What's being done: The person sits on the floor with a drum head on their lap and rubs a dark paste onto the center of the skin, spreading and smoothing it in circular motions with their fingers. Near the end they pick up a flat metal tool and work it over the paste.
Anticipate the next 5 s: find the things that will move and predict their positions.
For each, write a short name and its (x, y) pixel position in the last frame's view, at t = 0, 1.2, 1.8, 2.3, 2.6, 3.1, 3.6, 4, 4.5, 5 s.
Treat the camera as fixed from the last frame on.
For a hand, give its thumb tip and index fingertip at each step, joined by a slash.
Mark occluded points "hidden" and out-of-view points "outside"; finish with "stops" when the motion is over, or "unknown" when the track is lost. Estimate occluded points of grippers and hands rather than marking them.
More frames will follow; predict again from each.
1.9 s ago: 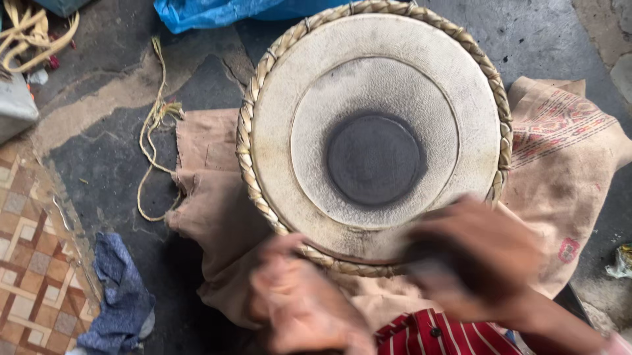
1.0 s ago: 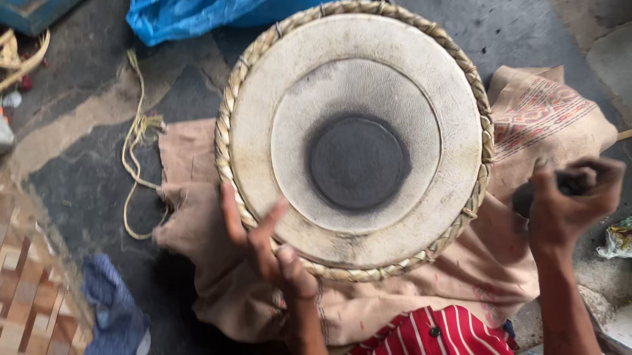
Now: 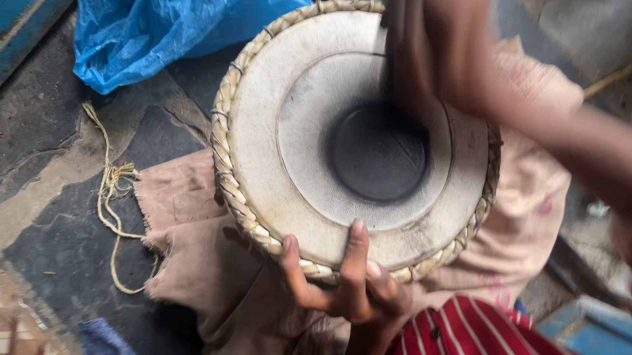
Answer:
tabla drum with braided rim: (355, 141) (415, 139) (408, 143) (400, 145) (398, 140) (389, 142) (385, 126) (381, 132) (377, 125) (376, 127)
smooth black polishing stone: (395, 49) (492, 6) outside (428, 295) (440, 297) outside hidden hidden hidden (390, 91)
left hand: (389, 249)/(376, 227) (431, 277)/(398, 219) (411, 285)/(382, 227) (391, 297)/(367, 234) (390, 277)/(367, 221) (383, 268)/(363, 211) (376, 258)/(358, 205) (368, 255)/(353, 202) (364, 259)/(351, 204) (361, 258)/(346, 205)
right hand: (380, 74)/(369, 54) (451, 63)/(448, 23) (448, 64)/(446, 16) (397, 180)/(379, 144) (395, 178)/(379, 139) (402, 63)/(393, 0) (411, 112)/(397, 58) (394, 62)/outside (394, 130)/(381, 73) (379, 157)/(365, 100)

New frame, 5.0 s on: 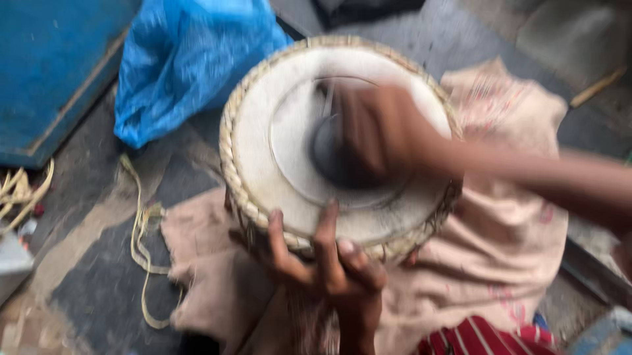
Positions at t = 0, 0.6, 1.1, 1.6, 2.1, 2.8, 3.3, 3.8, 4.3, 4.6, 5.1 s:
tabla drum with braided rim: (341, 151) (342, 154) (339, 161) (343, 154) (344, 148) (344, 162) (337, 167) (332, 166) (329, 171) (331, 193) (341, 198)
smooth black polishing stone: (341, 123) (338, 129) (335, 121) (331, 112) (328, 103) (302, 254) (489, 188) hidden hidden hidden hidden
left hand: (337, 253)/(326, 214) (341, 258)/(328, 215) (340, 263)/(332, 216) (341, 260)/(335, 216) (341, 256)/(333, 210) (334, 279)/(289, 278) (333, 290)/(299, 274) (224, 284)/(188, 283) (267, 97)/(260, 102) (259, 111)/(248, 112) (280, 123)/(251, 110)
right hand: (343, 173)/(322, 132) (342, 183)/(318, 141) (340, 132)/(319, 77) (339, 187)/(311, 142) (326, 183)/(296, 134) (312, 328)/(267, 303) (449, 209)/(453, 187) (459, 245)/(460, 227) (465, 268)/(440, 229) (422, 282)/(391, 242) (433, 296)/(401, 255)

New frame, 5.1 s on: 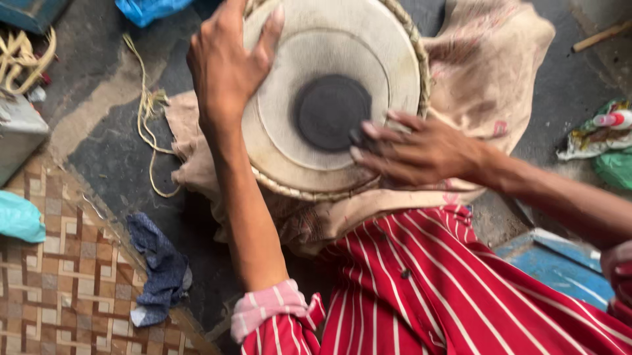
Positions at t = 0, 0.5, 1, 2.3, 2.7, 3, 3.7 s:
tabla drum with braided rim: (322, 94) (323, 89) (324, 90) (317, 81) (310, 61) (316, 59) (314, 57)
left hand: (278, 17)/(251, 0) (286, 14)/outside (289, 14)/outside (292, 19)/(247, 2) (286, 4)/outside (265, 12)/(223, 29) (278, 104)/(227, 86)
right hand: (384, 189)/(365, 152) (381, 184)/(371, 152) (354, 163)/(352, 138) (417, 124)/(421, 110) (419, 147)/(428, 127) (410, 160)/(415, 142) (462, 102)/(441, 106)

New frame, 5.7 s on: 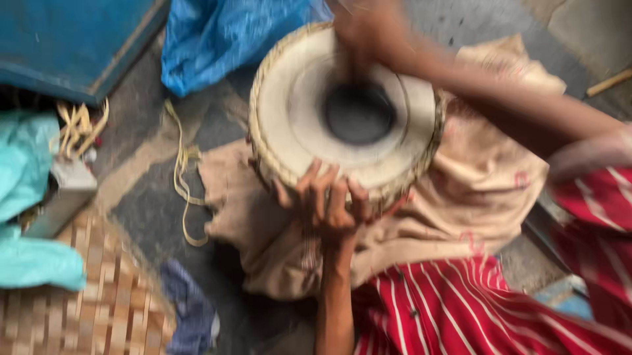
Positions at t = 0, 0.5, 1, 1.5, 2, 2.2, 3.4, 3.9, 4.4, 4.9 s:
tabla drum with braided rim: (346, 113) (342, 109) (340, 122) (330, 128) (332, 124) (314, 141) (344, 153) (347, 157) (351, 156) (352, 161)
smooth black polishing stone: hidden (334, 122) hidden hidden hidden hidden hidden hidden hidden (439, 205)
left hand: (350, 174)/(349, 182) (339, 174)/(337, 183) (333, 184)/(330, 184) (337, 178)/(324, 155) (313, 114)/(283, 82) (303, 62)/(274, 47) (336, 83)/(317, 66) (314, 86)/(312, 59) (325, 98)/(316, 65) (329, 104)/(319, 69)
right hand: (337, 46)/(343, 26) (323, 115)/(326, 98) outside/(414, 13) (428, 177)/(436, 167) (416, 184)/(415, 172) (409, 199)/(405, 182) (400, 236)/(385, 203) (401, 242)/(394, 212) (393, 243)/(378, 209) (358, 243)/(353, 187)

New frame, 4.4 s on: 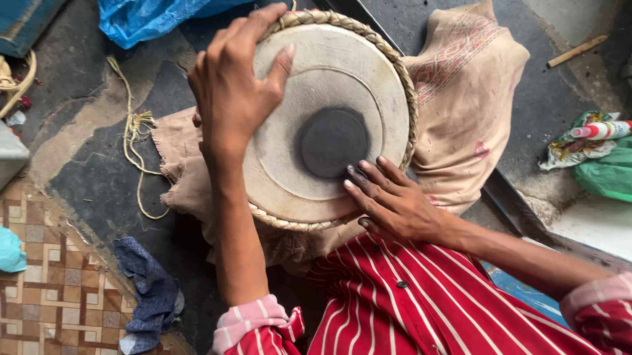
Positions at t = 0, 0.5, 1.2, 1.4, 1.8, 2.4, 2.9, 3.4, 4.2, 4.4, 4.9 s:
tabla drum with braided rim: (316, 119) (321, 125) (317, 122) (319, 116) (321, 116) (321, 112) (321, 105) (321, 94) (308, 85) stops
left hand: (288, 50)/(277, 8) (292, 58)/(280, 12) (291, 49)/(278, 6) (289, 46)/(277, 4) (287, 46)/(275, 1) (286, 44)/(274, 3) (281, 45)/(270, 5) (280, 42)/(269, 6) (334, 117)/(309, 58) (356, 137)/(327, 80) (372, 175)/(340, 130)
right hand: (360, 214)/(346, 179) (324, 214)/(319, 154) (326, 204)/(320, 144) (353, 187)/(363, 128) (369, 218)/(359, 166) (404, 142)/(414, 121) (476, 111)/(475, 107) (453, 113)/(439, 113) (392, 169)/(393, 149) (392, 179)/(395, 160) (394, 178)/(394, 172)

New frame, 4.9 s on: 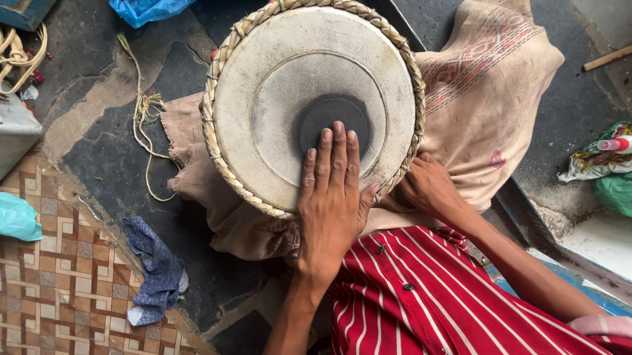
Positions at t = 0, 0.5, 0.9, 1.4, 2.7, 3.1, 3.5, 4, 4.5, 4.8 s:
tabla drum with braided rim: (314, 108) (314, 108) (314, 108) (274, 77) (283, 55) (288, 51) (286, 34) (282, 30) (281, 27) (293, 29)
smooth black polishing stone: hidden hidden (408, 192) (419, 95) hidden hidden outside (286, 5) (260, 26) (239, 87)
left hand: (377, 184)/(348, 135) (377, 202)/(352, 158) (360, 168)/(340, 136) (297, 160)/(282, 142) (320, 137)/(310, 106) (315, 129)/(308, 98) (315, 125)/(303, 91) (314, 124)/(306, 91) (308, 127)/(295, 104) (332, 128)/(330, 118)
right hand: (401, 180)/(402, 174) (392, 179)/(385, 167) (395, 159)/(392, 156) (398, 95)/(400, 65) (304, 10)/outside outside (309, 8)/outside outside (281, 20)/(274, 1) (260, 48)/(252, 29)

